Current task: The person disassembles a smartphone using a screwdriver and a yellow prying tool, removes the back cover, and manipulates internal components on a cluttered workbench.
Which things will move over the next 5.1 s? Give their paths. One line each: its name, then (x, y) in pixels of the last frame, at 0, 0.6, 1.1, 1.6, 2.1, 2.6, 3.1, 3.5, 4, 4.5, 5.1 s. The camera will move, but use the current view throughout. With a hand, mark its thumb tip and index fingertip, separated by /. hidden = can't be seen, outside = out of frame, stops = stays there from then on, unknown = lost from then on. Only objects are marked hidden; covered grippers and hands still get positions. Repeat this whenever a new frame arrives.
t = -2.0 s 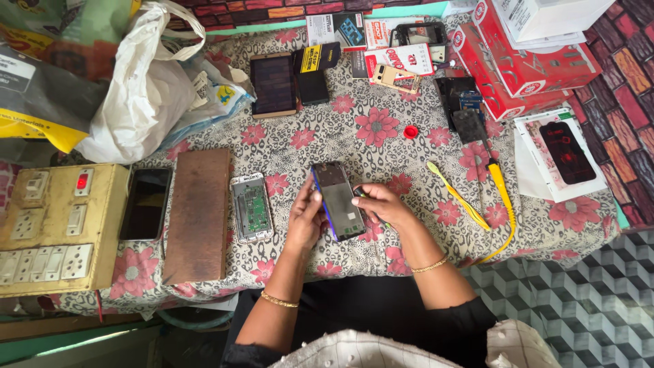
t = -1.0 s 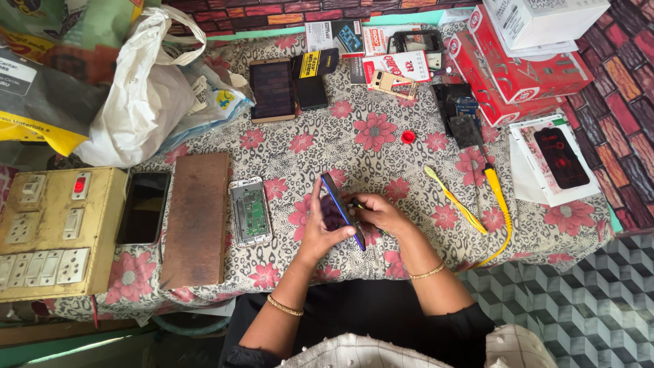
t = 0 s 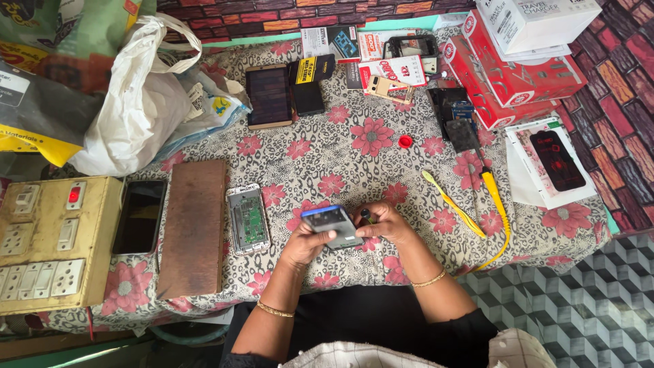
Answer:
blue-edged smartphone: (333, 227) (343, 218) (344, 221) (340, 221) (344, 221) (336, 212) (338, 213) (340, 213) (342, 213) (341, 214) (342, 219)
black and green screwdriver: (367, 216) (363, 213) (362, 213) (363, 213) (390, 198) (382, 196) (386, 197) (388, 199) (389, 195) (384, 194) (385, 198)
left hand: (335, 234)/(336, 214) (343, 212)/(339, 186) (343, 217)/(346, 196) (331, 219)/(349, 198) (344, 238)/(349, 200) (351, 233)/(333, 186) (356, 234)/(335, 184) (359, 235)/(337, 185) (363, 234)/(337, 185) (361, 237)/(337, 184) (351, 216)/(328, 183)
right hand: (359, 233)/(359, 226) (352, 224)/(351, 214) (347, 224)/(353, 216) (348, 219)/(352, 215) (409, 187)/(397, 192) (390, 202)/(385, 192) (393, 200)/(387, 192) (393, 201)/(388, 195) (392, 196)/(387, 191) (391, 194)/(385, 188) (396, 196)/(387, 192)

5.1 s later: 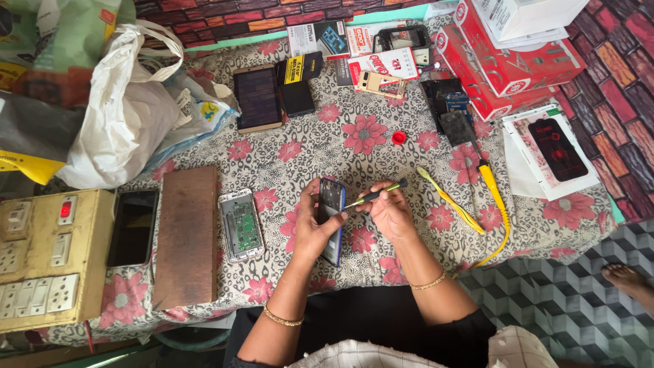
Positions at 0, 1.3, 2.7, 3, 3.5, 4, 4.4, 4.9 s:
blue-edged smartphone: (332, 218) (364, 210) (520, 249) hidden hidden hidden hidden hidden
black and green screwdriver: (375, 194) (390, 195) (554, 242) (515, 236) (406, 176) (383, 207) (325, 273) (369, 214)
gray tablet back cover: hidden (363, 171) (363, 171) (363, 171) (360, 166) (348, 176) (313, 215) (310, 212)
left hand: (341, 214)/(317, 182) (311, 208)/(305, 199) (320, 236)/(323, 234) (321, 237)/(324, 235) (321, 234)/(323, 233) (296, 226)/(303, 211) (290, 228)/(283, 203) (298, 239)/(269, 203)
right hand: (386, 192)/(377, 188) (377, 201)/(377, 203) (545, 252)/(525, 237) (522, 219)/(503, 224) (385, 192)/(415, 168) (366, 214)/(375, 206) (322, 274)/(321, 264) (372, 218)/(375, 199)

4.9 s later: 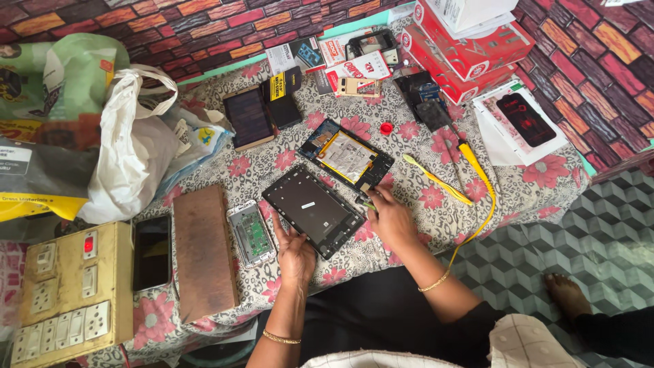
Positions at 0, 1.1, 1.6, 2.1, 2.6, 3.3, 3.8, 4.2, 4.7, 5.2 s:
black and green screwdriver: (367, 204) (362, 257) (377, 238) (383, 189) (373, 224) (368, 230) (375, 235) (377, 233) (403, 209) (432, 167)
gray tablet back cover: (313, 211) (308, 213) (307, 212) (305, 211) (286, 223) (292, 227) (300, 222) (305, 225) (297, 231) (278, 252)
tablet body with yellow-edged battery: (346, 157) (356, 187) (355, 187) (350, 187) (340, 213) (336, 212) (340, 206) (342, 205) (338, 214) (338, 214)
left hand: (305, 238)/(273, 210) (294, 238)/(273, 207) (293, 238)/(273, 206) (291, 235)/(274, 207) (281, 237)/(264, 215) (284, 247)/(265, 214) (291, 241)/(268, 209) (293, 245)/(272, 212) (284, 242)/(265, 214) (270, 237)/(269, 218)
right hand: (370, 207)/(370, 190) (372, 256)/(359, 233) (377, 234)/(368, 220) (380, 193)/(380, 179) (368, 228)/(370, 209) (378, 236)/(371, 211) (380, 237)/(377, 215) (381, 233)/(377, 215) (394, 209)/(395, 197) (427, 174)/(431, 158)

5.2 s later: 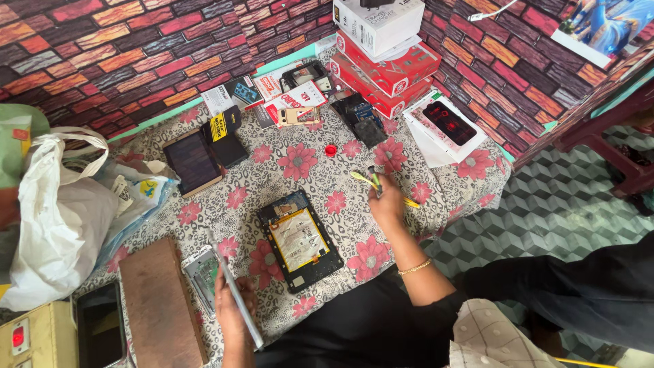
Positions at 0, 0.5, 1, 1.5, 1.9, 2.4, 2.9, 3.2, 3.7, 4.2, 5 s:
black and green screwdriver: (375, 181) (408, 174) (417, 163) (358, 193) (329, 221) (364, 214) (441, 164) (445, 145) (388, 199) (330, 246) (325, 210)
gray tablet back cover: (237, 296) (218, 301) (209, 303) (210, 310) (216, 281) (298, 259) (399, 159) (413, 156) (415, 162) stops
tablet body with yellow-edged battery: (299, 241) (299, 241) (299, 241) (299, 241) (299, 241) (299, 241) (299, 241) (299, 241) (298, 245) (297, 242) (289, 252)
yellow toothbrush: (384, 189) (397, 167) (401, 165) (369, 183) stops
left hand: (227, 282)/(223, 262) (218, 295)/(241, 291) (216, 295)/(228, 281) (221, 283)/(217, 268) (188, 286)/(169, 274) (262, 265)/(250, 242) (273, 272)/(246, 249) (303, 297)/(262, 256) (300, 294)/(261, 265) (295, 294)/(258, 267) (256, 279)/(242, 262)
right hand: (372, 189)/(373, 173) (406, 176)/(408, 175) (411, 170)/(408, 163) (361, 202)/(362, 182) (322, 226)/(326, 223) (352, 225)/(344, 225) (423, 166)/(425, 160) (433, 151)/(440, 143) (375, 200)/(376, 195) (329, 247)/(317, 231) (321, 214)/(319, 207)

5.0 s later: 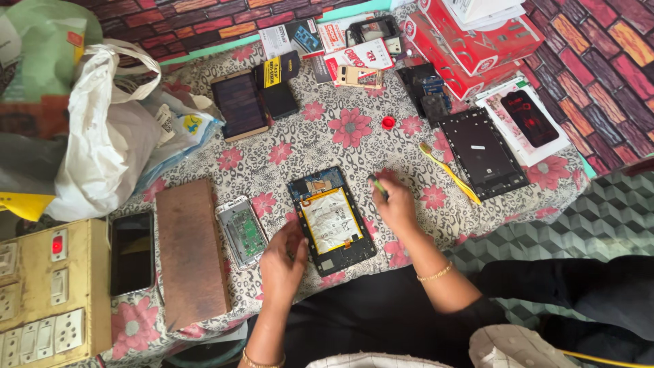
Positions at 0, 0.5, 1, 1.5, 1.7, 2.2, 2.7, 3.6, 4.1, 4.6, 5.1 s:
black and green screwdriver: (379, 186) (378, 168) (376, 165) (378, 165) (378, 166) (378, 165) (378, 166) (532, 237) (521, 262) (584, 279) (636, 276)
yellow soldering iron: hidden hidden hidden hidden hidden hidden (616, 204) (616, 204) (461, 174) (491, 178) (530, 170)
brown wooden board: (192, 252) (192, 252) (192, 252) (192, 252) (192, 252) (192, 252) (192, 252) (192, 252) (192, 252) (199, 245) (262, 209)
left hand: (303, 243)/(291, 222) (330, 229)/(310, 204) (329, 228)/(313, 206) (327, 228)/(313, 207) (326, 228)/(312, 207) (326, 227)/(309, 204) (328, 227)/(312, 206) (310, 228)/(306, 226) (307, 260)/(302, 256) (240, 284)/(165, 267) (285, 280)/(233, 241)
right hand: (375, 189)/(373, 181) (378, 186)/(360, 166) (375, 185)/(364, 167) (377, 184)/(365, 168) (376, 184)/(364, 168) (378, 185)/(365, 165) (378, 184)/(369, 165) (478, 242)/(502, 229) (481, 259)/(479, 248) (544, 278)/(527, 256) (592, 268)/(577, 247)

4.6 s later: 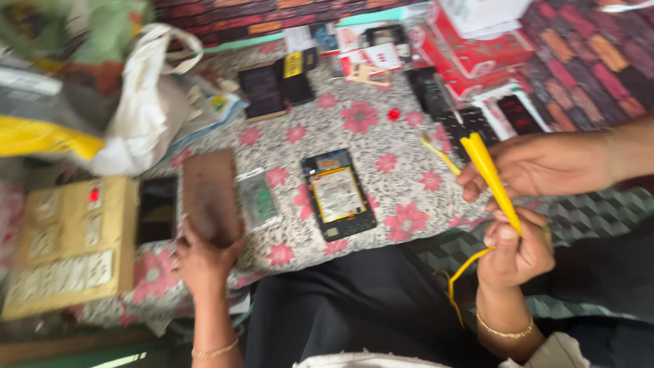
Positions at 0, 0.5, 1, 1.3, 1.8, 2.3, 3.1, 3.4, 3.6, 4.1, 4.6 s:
black and green screwdriver: (545, 229) (590, 226) (597, 212) (591, 207) (524, 192) (483, 184) (490, 170) (479, 144) (476, 145) hidden hidden
yellow toothbrush: (442, 156) (442, 156) (442, 156) (442, 156) (442, 156) (442, 156) (442, 156) (442, 156) (458, 133) stops
yellow soldering iron: (478, 155) (516, 149) (513, 148) (511, 152) (451, 148) (435, 160) stops
brown wooden board: (211, 202) (269, 169) (397, 175) (413, 165) (430, 156) (431, 161) stops
left hand: (244, 241)/(180, 217) (284, 231)/(242, 194) (420, 219)/(378, 181) (442, 210)/(400, 167) (468, 208)/(415, 162) (456, 218)/(417, 167) (460, 218)/(442, 160) (462, 220)/(450, 164) (462, 220)/(448, 165) (463, 217)/(442, 164) (396, 228)/(392, 205)
right hand: (510, 227)/(500, 213) (552, 219)/(543, 205) (555, 200)/(550, 194) (552, 198)/(548, 192) (474, 173)/(479, 166) (459, 195)/(465, 188) (464, 180)/(471, 175) (465, 164)/(461, 142) (465, 166)/(461, 144) (460, 161)/(464, 148) (473, 152)/(480, 152)

